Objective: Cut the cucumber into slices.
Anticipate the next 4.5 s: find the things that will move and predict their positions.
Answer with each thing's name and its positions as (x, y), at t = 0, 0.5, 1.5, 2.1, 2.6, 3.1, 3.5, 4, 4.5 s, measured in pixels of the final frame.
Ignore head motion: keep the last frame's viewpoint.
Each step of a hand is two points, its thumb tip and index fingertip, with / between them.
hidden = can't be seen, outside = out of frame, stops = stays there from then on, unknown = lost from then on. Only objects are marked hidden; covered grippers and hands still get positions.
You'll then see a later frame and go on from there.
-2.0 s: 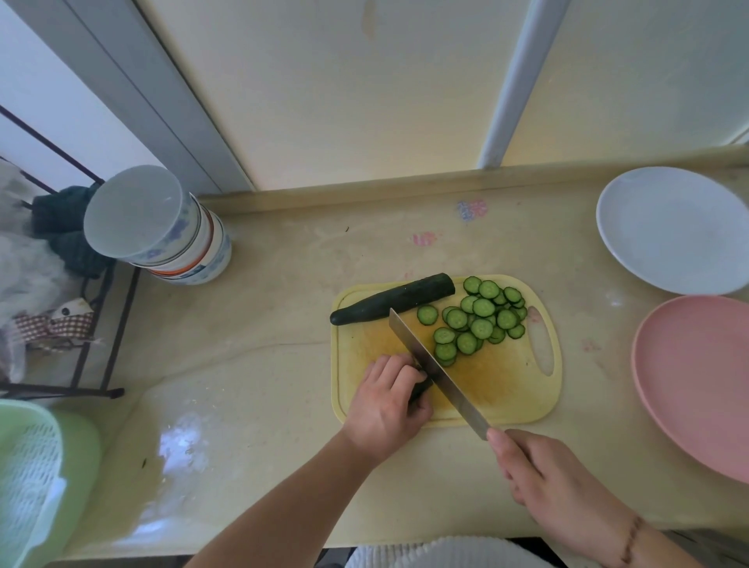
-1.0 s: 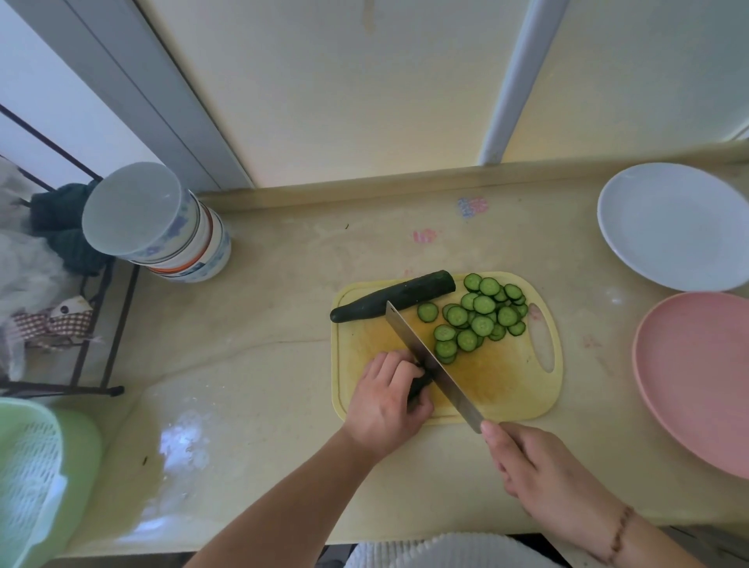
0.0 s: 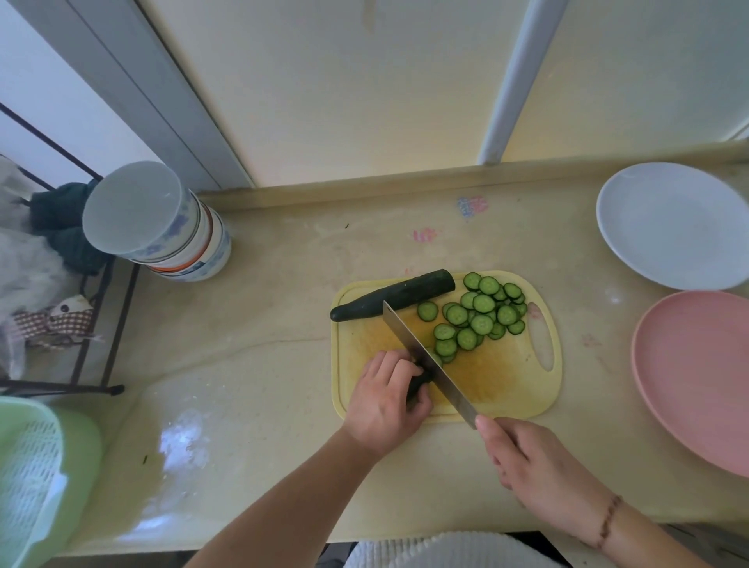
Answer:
right hand: (477, 419)/(504, 459) (475, 418)/(502, 459) (480, 422)/(506, 463) (477, 417)/(504, 458) (475, 421)/(501, 461) (467, 412)/(498, 451) (474, 417)/(501, 457) (471, 405)/(497, 445) (480, 418)/(507, 461)

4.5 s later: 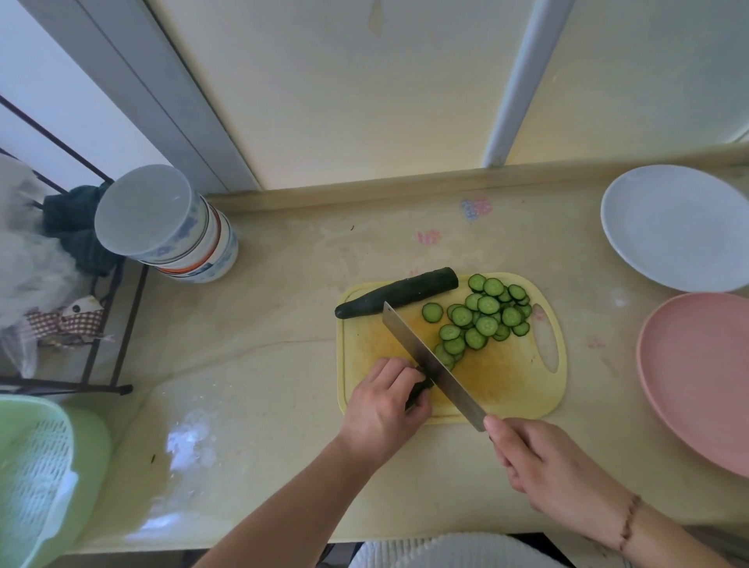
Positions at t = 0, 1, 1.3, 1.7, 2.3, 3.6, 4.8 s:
cleaver with wooden handle: (438, 369) (437, 366) (434, 370) (428, 373) (428, 367) (423, 371) (413, 366)
right hand: (486, 418)/(512, 461) (482, 410)/(508, 454) (483, 425)/(511, 465) (473, 418)/(501, 457) (475, 415)/(505, 453) (473, 419)/(506, 458) (463, 413)/(495, 452)

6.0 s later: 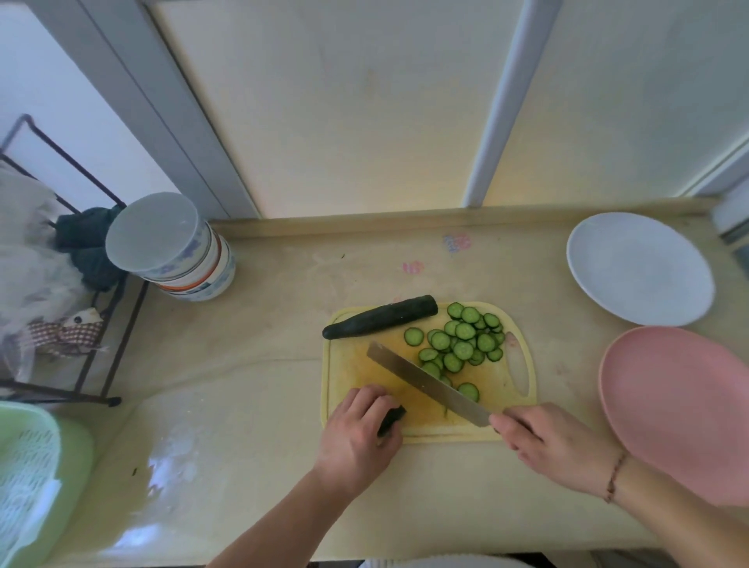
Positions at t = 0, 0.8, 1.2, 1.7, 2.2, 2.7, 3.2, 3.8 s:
cleaver with wooden handle: (433, 388) (456, 368) (496, 365) (539, 385) (562, 405) (557, 410) (420, 402) (413, 400)
bunch of cucumber slices: (447, 370) (463, 348) (484, 353) (476, 345) (454, 339) (449, 358) stops
left hand: (398, 423)/(396, 405) (395, 422)/(390, 408) (447, 415)/(443, 373) (537, 422)/(540, 362) (498, 401)/(498, 348) (419, 413)/(407, 386) (406, 411)/(400, 395) (401, 409)/(403, 397)
right hand: (492, 414)/(521, 447) (506, 372)/(539, 400) (550, 408)/(580, 403) (538, 427)/(572, 411) (614, 462)/(653, 468) (639, 479)/(638, 501) (462, 447)/(495, 487) (458, 446)/(489, 495)

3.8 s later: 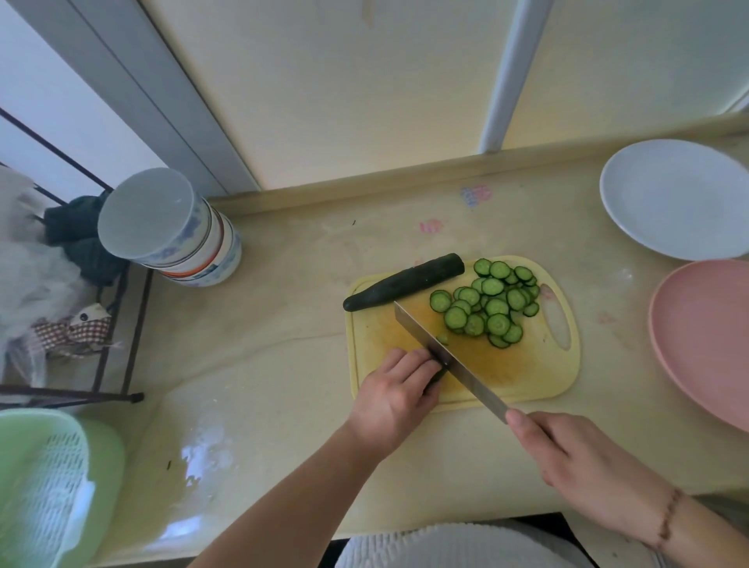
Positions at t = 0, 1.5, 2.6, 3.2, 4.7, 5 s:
cleaver with wooden handle: (454, 365) (431, 352) (431, 354) (436, 354) (434, 356) (429, 355)
right hand: (513, 409)/(548, 457) (477, 391)/(514, 428) (480, 388)/(515, 425) (490, 394)/(531, 431) (487, 396)/(527, 432) (477, 390)/(516, 425)

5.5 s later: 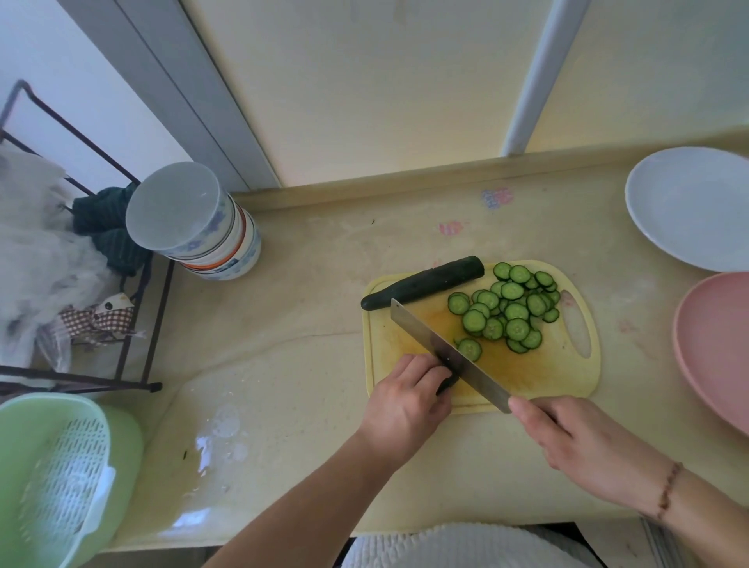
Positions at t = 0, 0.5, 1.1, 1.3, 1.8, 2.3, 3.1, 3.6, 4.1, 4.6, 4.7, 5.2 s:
cleaver with wooden handle: (454, 358) (447, 359) (451, 358) (450, 357) (451, 352) (449, 358) (443, 357) (431, 354) (440, 356) stops
right hand: (513, 404)/(554, 440) (494, 393)/(534, 431) (507, 401)/(551, 439) (503, 400)/(544, 436) (499, 388)/(537, 428) (504, 403)/(546, 438) (501, 404)/(542, 440) (479, 394)/(515, 432) (496, 396)/(536, 437) (490, 397)/(529, 434) (481, 395)/(519, 433) (494, 402)/(535, 439)

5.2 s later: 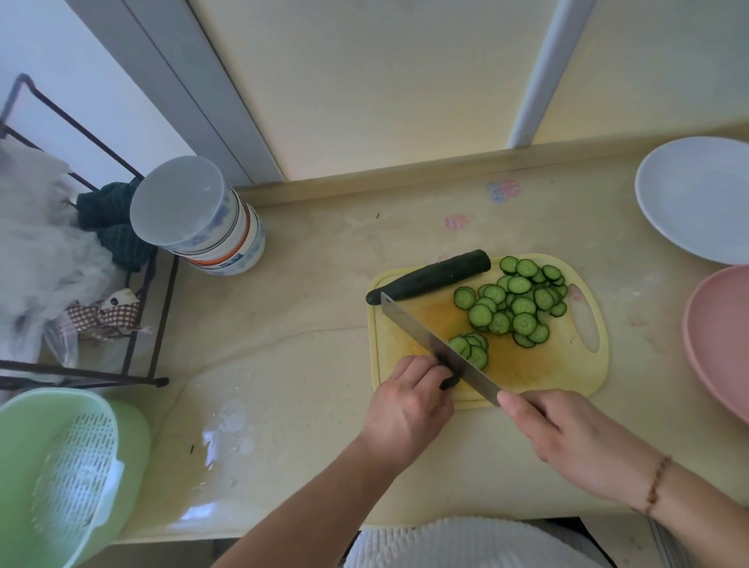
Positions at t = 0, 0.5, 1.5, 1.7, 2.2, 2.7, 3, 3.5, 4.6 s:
cleaver with wooden handle: (444, 353) (436, 351) (431, 347) (423, 343) (477, 355) (461, 323) (465, 323) (571, 356) (504, 355)
left hand: (443, 388)/(446, 373) (445, 385)/(446, 372) (445, 386)/(443, 373) (445, 388)/(444, 374) (445, 392)/(444, 373) (562, 373)/(568, 339) (551, 367)/(559, 351) (518, 330)/(529, 324) (454, 388)/(437, 368)
right hand: (502, 397)/(543, 434) (484, 391)/(522, 428) (483, 384)/(519, 421) (471, 378)/(508, 414) (507, 376)/(548, 404) (550, 376)/(563, 365) (560, 380)/(591, 379) (649, 411)/(638, 387) (569, 383)/(601, 423)

